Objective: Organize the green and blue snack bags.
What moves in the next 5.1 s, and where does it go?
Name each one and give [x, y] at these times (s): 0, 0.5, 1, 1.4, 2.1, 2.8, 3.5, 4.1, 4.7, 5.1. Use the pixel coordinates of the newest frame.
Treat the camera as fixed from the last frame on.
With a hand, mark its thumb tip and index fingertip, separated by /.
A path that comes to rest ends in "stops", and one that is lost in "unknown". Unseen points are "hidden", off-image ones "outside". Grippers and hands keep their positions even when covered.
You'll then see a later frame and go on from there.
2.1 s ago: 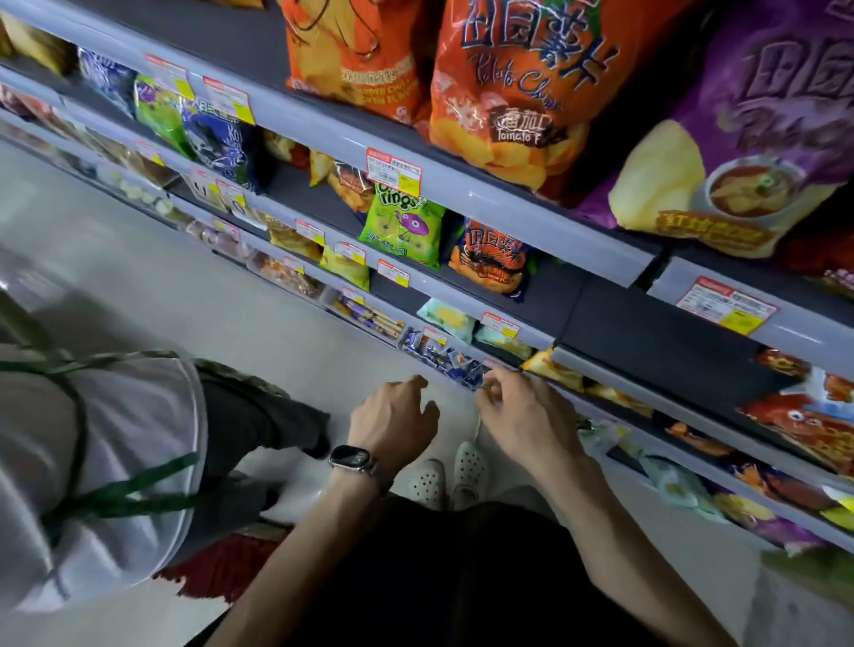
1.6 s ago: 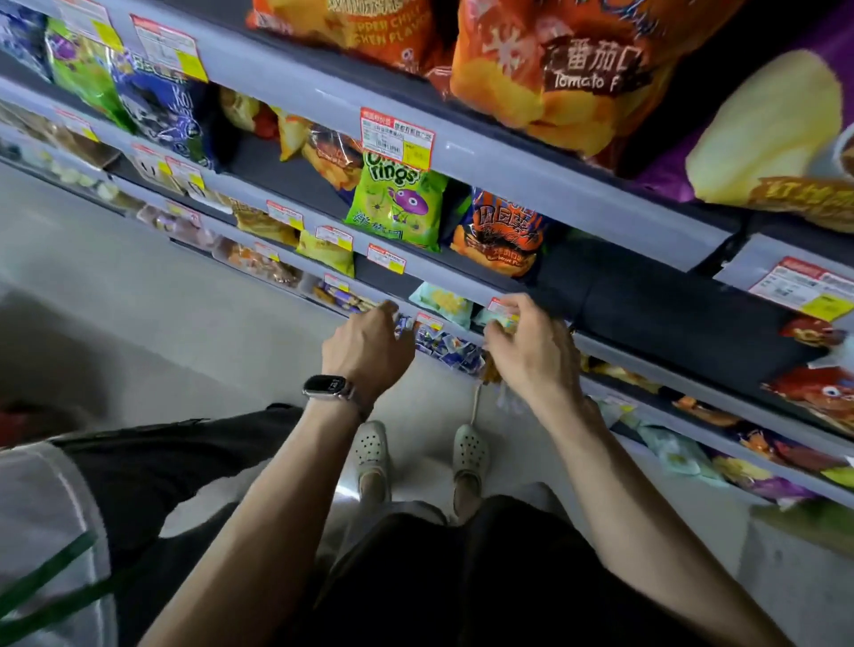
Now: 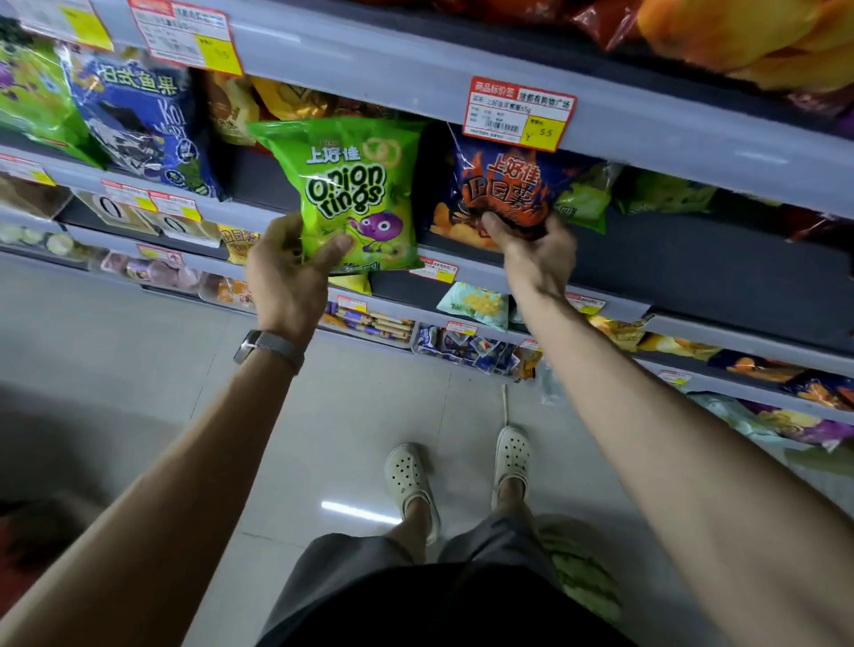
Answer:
green onion rings bag: [347, 193] [351, 222] [498, 236] [571, 210] [539, 241] stops
navy and red-orange chip bag: [500, 195] [460, 171] [432, 198] stops
green onion rings bag with football print: [37, 96] [37, 96] [37, 96] [37, 96] [37, 96] [37, 96] [37, 96] [42, 88] [51, 92] outside
blue fish snack bag with cat picture: [144, 123] [144, 123] [144, 123] [144, 123] [144, 123] [144, 123] [144, 123] [158, 113] [175, 127] [148, 118]
left hand: [350, 239]/[326, 230] [343, 266]/[319, 255] [488, 276]/[459, 259] [567, 227]/[535, 203] [514, 269]/[504, 239] [96, 312]/[119, 289] outside/[5, 154] [18, 87]/[13, 85] [37, 88]/[39, 79] outside
right hand: [484, 220]/[511, 212] [444, 201]/[480, 193] [573, 277]/[569, 283] [596, 251]/[602, 233] [586, 290]/[602, 272] [200, 291]/[226, 279] [144, 166]/[205, 141] [161, 152]/[182, 129] [176, 158]/[209, 144] [161, 154]/[177, 142]

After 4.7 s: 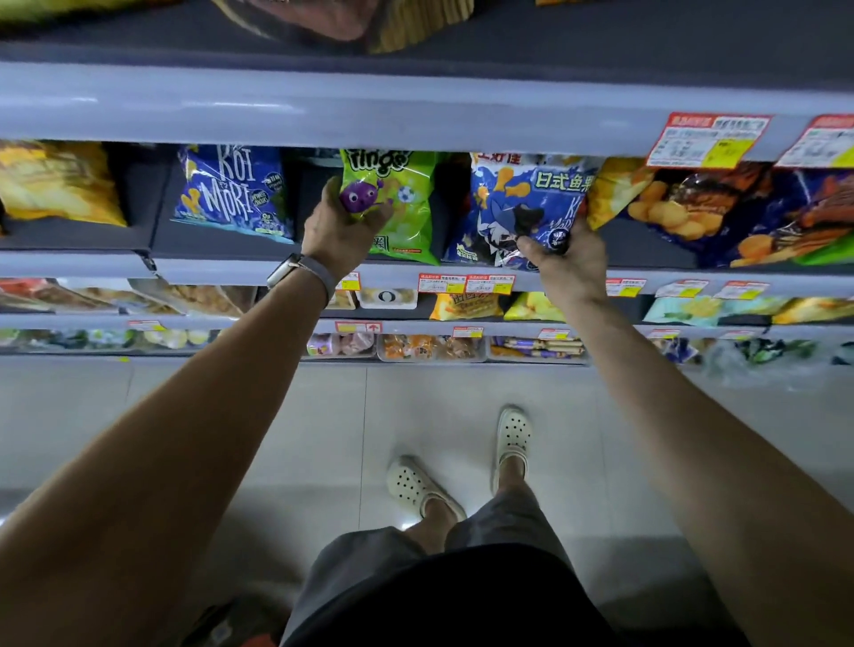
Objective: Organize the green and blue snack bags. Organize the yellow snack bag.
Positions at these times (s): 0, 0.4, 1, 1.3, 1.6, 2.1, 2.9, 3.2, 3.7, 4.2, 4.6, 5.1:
green onion rings bag with football print: [390, 203] [371, 197] [247, 228] [201, 281] [239, 291] [400, 226] [509, 227] [507, 239] stops
blue fish snack bag with cat picture: [523, 211] [525, 210] [389, 201] [338, 201] [348, 197] [335, 210] stops
left hand: [393, 203]/[354, 190] [371, 204]/[332, 196] [255, 264]/[224, 257] [206, 314]/[178, 310] [233, 324]/[204, 316] [404, 254]/[370, 242] [504, 254]/[478, 224] [473, 284]/[451, 243] [235, 447]/[230, 407] outside outside outside
right hand: [520, 240]/[543, 219] [527, 241]/[539, 226] [391, 218]/[399, 211] [351, 202]/[373, 212] [361, 204]/[374, 217] [445, 272]/[450, 252] [535, 256]/[552, 237] [561, 278]/[576, 254] [267, 433]/[279, 400] [36, 454]/[71, 418] outside outside

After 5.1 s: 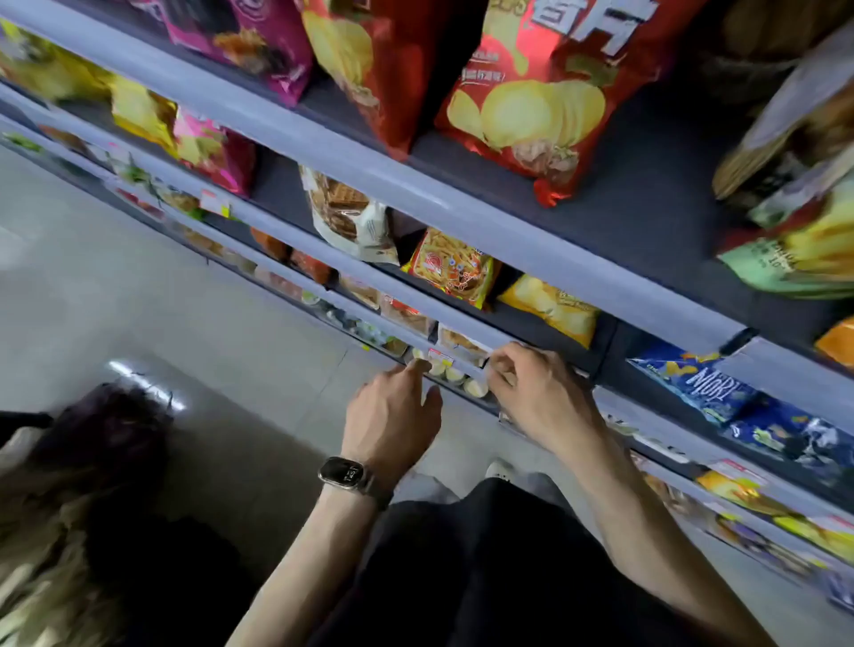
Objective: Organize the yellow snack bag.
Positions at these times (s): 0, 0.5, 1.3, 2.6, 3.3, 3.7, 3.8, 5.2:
red and yellow prawn crackers bag: [452, 267] [452, 267] [472, 266] [433, 306] [566, 315] [572, 324] [575, 327] [374, 302]
yellow honey butter chip bag: [551, 308] [551, 308] [568, 304] [465, 258] stops
left hand: [435, 382]/[431, 362] [445, 281]/[423, 235] [475, 271]/[456, 263] [416, 334]/[415, 310] [554, 321]/[538, 305] [554, 327]/[535, 324] [544, 332]/[534, 322] [98, 308]/[108, 286]
right hand: [488, 370]/[492, 366] [553, 314]/[606, 313] [557, 305]/[576, 303] [514, 307]/[527, 304] [572, 334]/[600, 322] [578, 357]/[596, 341] [588, 366]/[605, 343] [155, 310]/[171, 298]

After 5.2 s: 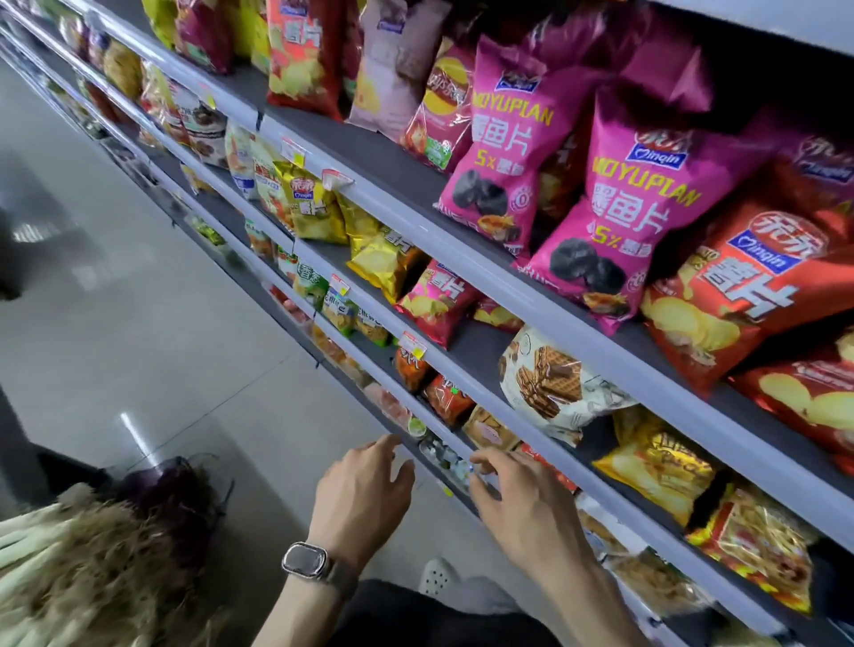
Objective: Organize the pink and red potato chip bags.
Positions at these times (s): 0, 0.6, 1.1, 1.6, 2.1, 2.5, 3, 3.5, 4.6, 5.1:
pink Lay's chip bag: [203, 33] [203, 33] [203, 33] [203, 33] [203, 33] [207, 13] outside outside outside outside
yellow Lay's chip bag: hidden [266, 23] [266, 23] [266, 23] [266, 23] [266, 23] [266, 23] [283, 28] [213, 18] [205, 22]
left hand: [412, 450]/[406, 426] [386, 281]/[381, 267] [268, 143]/[272, 134] [203, 79]/[201, 67] [197, 38]/[161, 6] [215, 35]/outside [208, 16]/outside outside outside outside
right hand: [470, 468]/[470, 456] [434, 277]/[431, 274] [315, 133]/[318, 137] [277, 74]/[301, 44] [280, 38]/[327, 31] [286, 50]/[331, 44] [252, 36]/[265, 7] [254, 29]/[315, 47] [163, 15]/[215, 9] [221, 61]/[228, 40]

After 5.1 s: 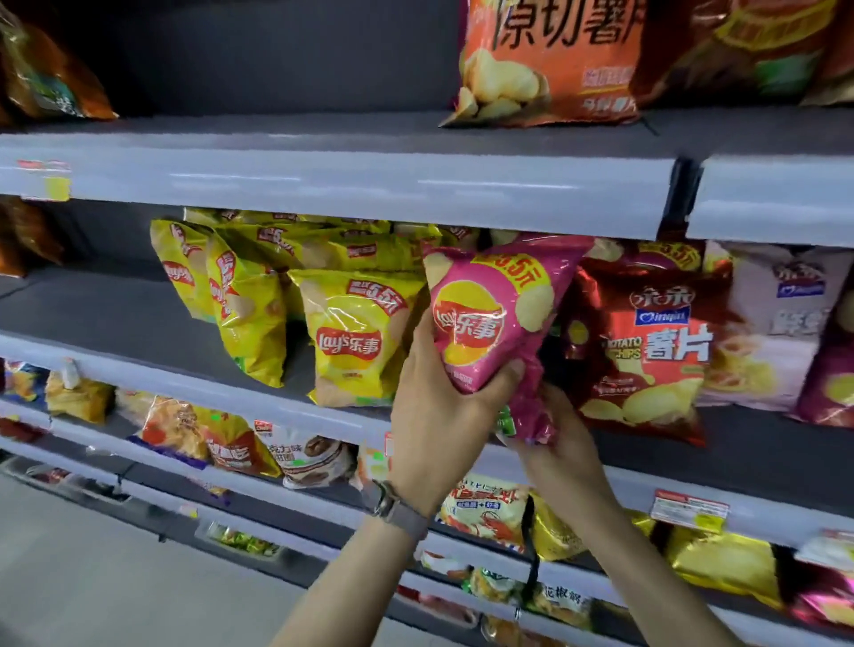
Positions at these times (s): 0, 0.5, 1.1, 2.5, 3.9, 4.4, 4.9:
pink Lay's chip bag: [494, 327] [512, 294] [511, 304] stops
red Qinqin potato chip bag: [647, 350] [647, 350] [647, 350] [664, 351] [497, 370] [713, 384] outside
pink Lay's chip bag: [830, 374] [830, 374] [830, 374] outside [623, 329] [629, 334] [634, 341]
left hand: [524, 361]/[445, 301] [544, 322]/[468, 305] [540, 385]/[514, 325] [685, 379]/[623, 343] [516, 413]/[465, 363] [721, 433]/[641, 363] outside
right hand: [501, 419]/[511, 385] [622, 420]/[632, 381] [652, 411]/[656, 408] outside [581, 342]/[693, 328] [789, 411]/[803, 387] outside

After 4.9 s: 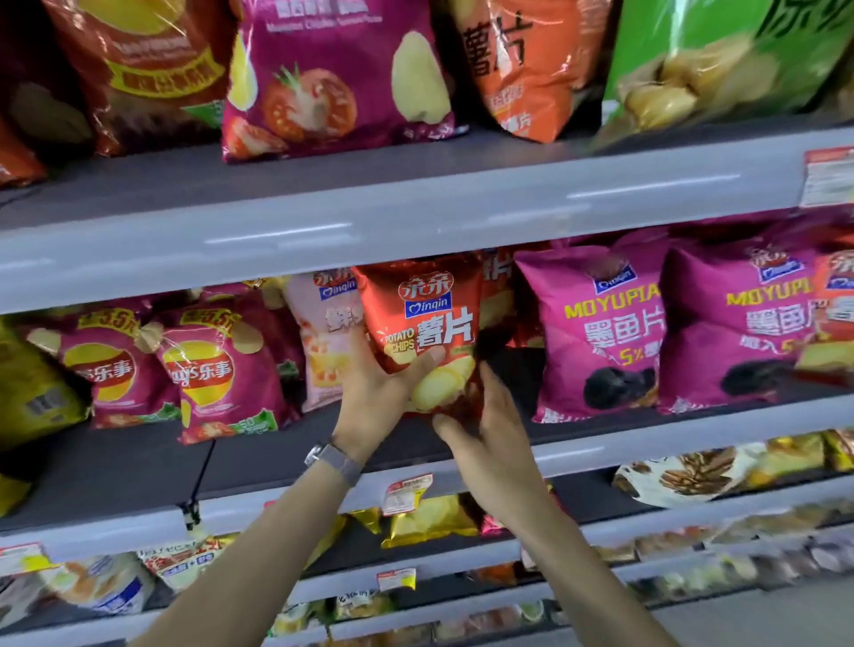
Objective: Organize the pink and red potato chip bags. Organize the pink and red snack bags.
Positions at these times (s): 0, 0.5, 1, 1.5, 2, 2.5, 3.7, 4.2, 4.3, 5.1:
red Qinqin potato chip bag: [427, 331] [479, 304] stops
pink Moyupian snack bag: [599, 328] [599, 328] [599, 328] [599, 328] [599, 328] [599, 328] [565, 331] [583, 334] [585, 334] [578, 335]
red Qinqin potato chip bag: [830, 313] [830, 313] [830, 313] [830, 313] [830, 313] [830, 313] [830, 313] [830, 313] [830, 313] outside
left hand: [439, 356]/[400, 326] [481, 327]/[442, 304] [476, 342]/[446, 306] [436, 388]/[440, 354] [471, 436]/[454, 400] [652, 434]/[601, 393] [620, 358]/[550, 331] [640, 363]/[573, 328] [639, 362]/[573, 329] [628, 362]/[566, 329]
right hand: [436, 415]/[467, 359] [455, 397]/[493, 340] [456, 396]/[490, 339] [454, 412]/[477, 362] [523, 432]/[519, 397] [762, 419]/[756, 393] [733, 362]/[747, 305] [793, 334]/[796, 305] [836, 315]/outside outside

